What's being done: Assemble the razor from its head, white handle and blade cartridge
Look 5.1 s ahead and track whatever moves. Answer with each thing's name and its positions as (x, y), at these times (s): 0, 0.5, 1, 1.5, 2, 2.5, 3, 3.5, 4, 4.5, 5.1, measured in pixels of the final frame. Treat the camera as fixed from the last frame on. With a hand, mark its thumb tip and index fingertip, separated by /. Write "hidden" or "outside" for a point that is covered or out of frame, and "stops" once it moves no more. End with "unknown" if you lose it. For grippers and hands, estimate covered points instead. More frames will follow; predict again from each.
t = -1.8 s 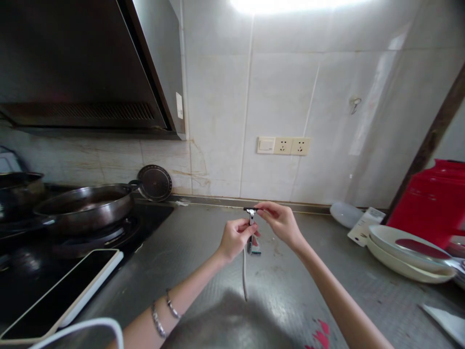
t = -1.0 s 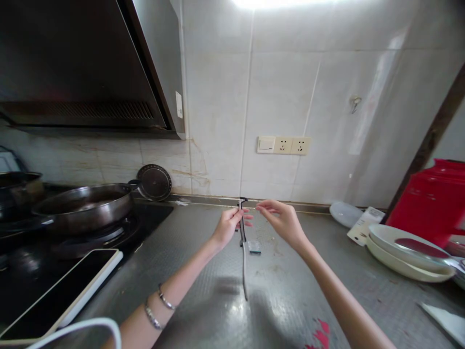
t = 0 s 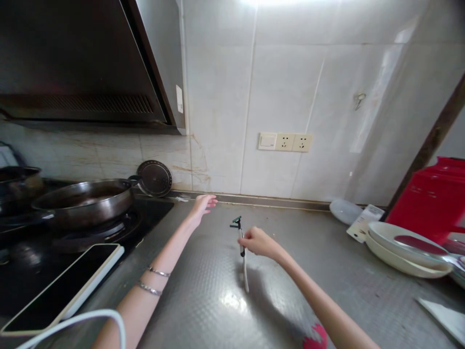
black and silver razor handle: (240, 236) (236, 249) (236, 253) stops
green and black blade cartridge: (234, 226) (234, 226) (234, 226) (234, 226) (235, 226) (248, 226) (251, 231) (256, 241) stops
left hand: (214, 195)/(217, 197) (211, 196)/(212, 198) (215, 203)/(217, 202) (230, 225)/(230, 228) (232, 224)/(232, 228) (243, 227)/(244, 227) (247, 233)/(247, 231) (241, 226)/(240, 224) (241, 226)/(240, 225) (241, 227)/(240, 226) (238, 217)/(239, 220)
right hand: (241, 241)/(249, 249) (238, 254)/(242, 259) (242, 238)/(249, 249) (261, 217)/(263, 226) (260, 215)/(262, 224) (257, 228)/(255, 223) (256, 235)/(255, 234) (263, 243)/(262, 242) (261, 243)/(260, 243) (262, 244)/(260, 244) (251, 235)/(256, 243)

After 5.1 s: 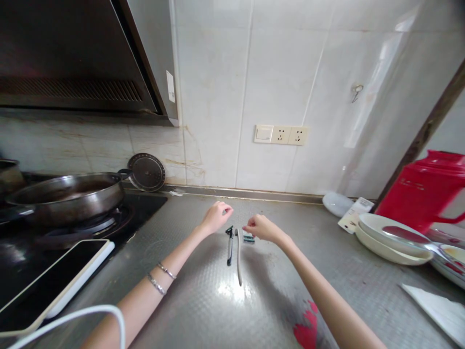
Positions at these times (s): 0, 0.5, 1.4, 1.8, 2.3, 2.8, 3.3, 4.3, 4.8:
black and silver razor handle: (230, 246) (230, 246) (306, 256) (310, 261) (337, 297) stops
white toothbrush-like handle: (238, 257) (238, 257) (239, 255) (239, 253) (271, 247) (301, 248) (326, 269) (331, 282) (331, 282)
green and black blade cartridge: (248, 238) (248, 238) (248, 238) (248, 238) (248, 238) (248, 238) (250, 236) (255, 236) (285, 257)
clear plastic cartridge holder with spare blade: (248, 239) (248, 239) (248, 239) (248, 239) (248, 239) (248, 239) (250, 236) (255, 237) (286, 258)
left hand: (232, 211)/(233, 214) (223, 219)/(224, 224) (242, 260)/(234, 262) (239, 258)/(236, 261) (267, 254)/(262, 258) (292, 252)/(282, 252) (243, 241)/(246, 223) (251, 243)/(252, 227) (279, 265)/(281, 241)
right hand: (245, 228)/(250, 236) (231, 249)/(231, 250) (302, 253)/(311, 264) (301, 251)/(313, 265) (273, 237)/(283, 252) (294, 238)/(299, 249) (314, 257)/(325, 265) (306, 242)/(310, 246) (293, 272)/(284, 248)

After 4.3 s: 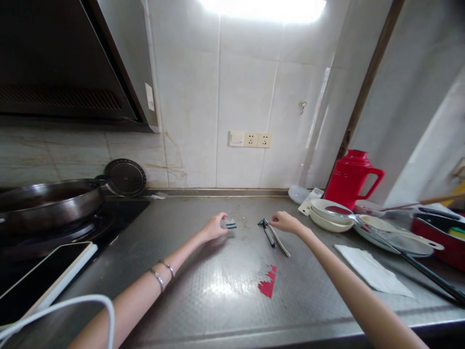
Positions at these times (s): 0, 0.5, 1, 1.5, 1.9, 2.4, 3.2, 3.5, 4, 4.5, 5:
black and silver razor handle: (267, 233) (267, 233) (267, 233) (267, 233) (267, 233) (267, 233) (267, 233) (267, 233) (267, 233) (269, 240) (255, 228)
green and black blade cartridge: (230, 224) (251, 235) (281, 227) (284, 234) stops
clear plastic cartridge holder with spare blade: (230, 224) (251, 235) (281, 228) (284, 234) stops
left hand: (228, 230)/(229, 217) (248, 242)/(249, 224) (217, 228)/(217, 218) (195, 226)/(198, 224) (195, 224)/(197, 226) (187, 220)/(183, 229) (191, 223)/(186, 233) (191, 223)/(187, 233) (191, 223)/(187, 233) (192, 223)/(188, 233) (200, 223)/(195, 233)
right hand: (270, 224)/(274, 228) (258, 245)/(253, 230) (287, 235)/(281, 223) (291, 241)/(282, 229) (277, 227)/(281, 225) (234, 225)/(243, 235) (236, 231)/(241, 241) (240, 222)/(242, 233) (268, 224)/(274, 233) (271, 242)/(277, 245) (256, 231)/(260, 237)

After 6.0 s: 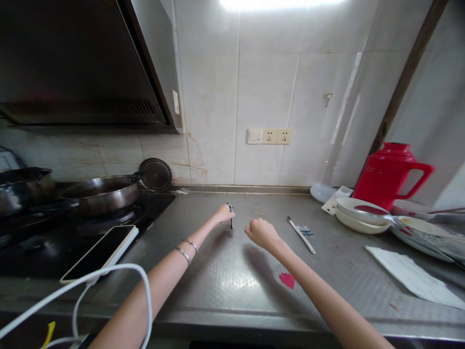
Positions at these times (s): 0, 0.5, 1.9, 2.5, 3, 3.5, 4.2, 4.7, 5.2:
white toothbrush-like handle: (302, 236) (302, 236) (233, 221) (235, 224) stops
green and black blade cartridge: (306, 231) (306, 231) (306, 231) (306, 230) (306, 229) (280, 223) (251, 223) (245, 217) (243, 218)
clear plastic cartridge holder with spare blade: (306, 231) (306, 231) (306, 231) (306, 231) (306, 229) (280, 223) (251, 223) (245, 217) (243, 218)
left hand: (233, 216)/(231, 220) (228, 218)/(226, 220) (218, 212)/(218, 220) (218, 210)/(218, 217) (230, 207)/(230, 214) (255, 225)/(252, 216) (252, 233)/(250, 220) (246, 224)/(243, 216) (245, 224)/(241, 216)
right hand: (247, 227)/(252, 232) (305, 230)/(308, 236) (234, 227)/(236, 228) (292, 225)/(281, 216) (315, 237)/(301, 224) (287, 231)/(278, 214) (259, 231)/(250, 213) (263, 226)/(257, 210) (263, 221)/(257, 207)

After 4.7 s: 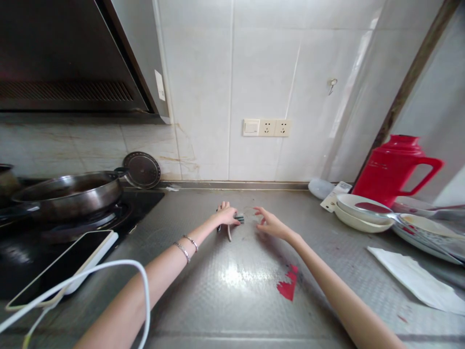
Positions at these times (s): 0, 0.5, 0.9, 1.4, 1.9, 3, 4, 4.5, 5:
black and silver razor handle: (219, 225) (219, 225) (219, 225) (219, 225) (219, 225) (219, 225) (219, 213) (209, 199) (207, 203)
left hand: (241, 225)/(237, 215) (239, 225)/(236, 215) (233, 213)/(230, 208) (211, 215)/(211, 219) (212, 215)/(211, 220) (212, 215)/(211, 220) (224, 215)/(220, 217) (213, 198)/(215, 204) (212, 199)/(214, 207)
right hand: (259, 227)/(253, 210) (259, 221)/(253, 206) (268, 207)/(267, 211) (267, 216)/(270, 223) (265, 215)/(265, 218) (264, 209)/(266, 215) (269, 215)/(272, 222) stops

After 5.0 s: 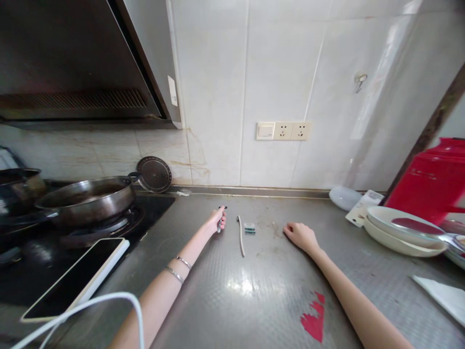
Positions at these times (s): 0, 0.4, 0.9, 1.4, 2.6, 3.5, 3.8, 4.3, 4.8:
black and silver razor handle: (221, 218) (223, 219) (223, 218) hidden (227, 203) (229, 201) (232, 200) (240, 197) (244, 203)
white toothbrush-like handle: (241, 237) (241, 237) (241, 237) (241, 237) (241, 237) (241, 236) (243, 224) (275, 187) (266, 194)
right hand: (286, 228)/(290, 235) (286, 228)/(290, 236) (287, 228)/(290, 235) (268, 210)/(266, 216) (236, 207)/(233, 208) (237, 239)/(242, 240) (246, 227)/(247, 230) (278, 190)/(274, 193) (270, 196)/(270, 198)

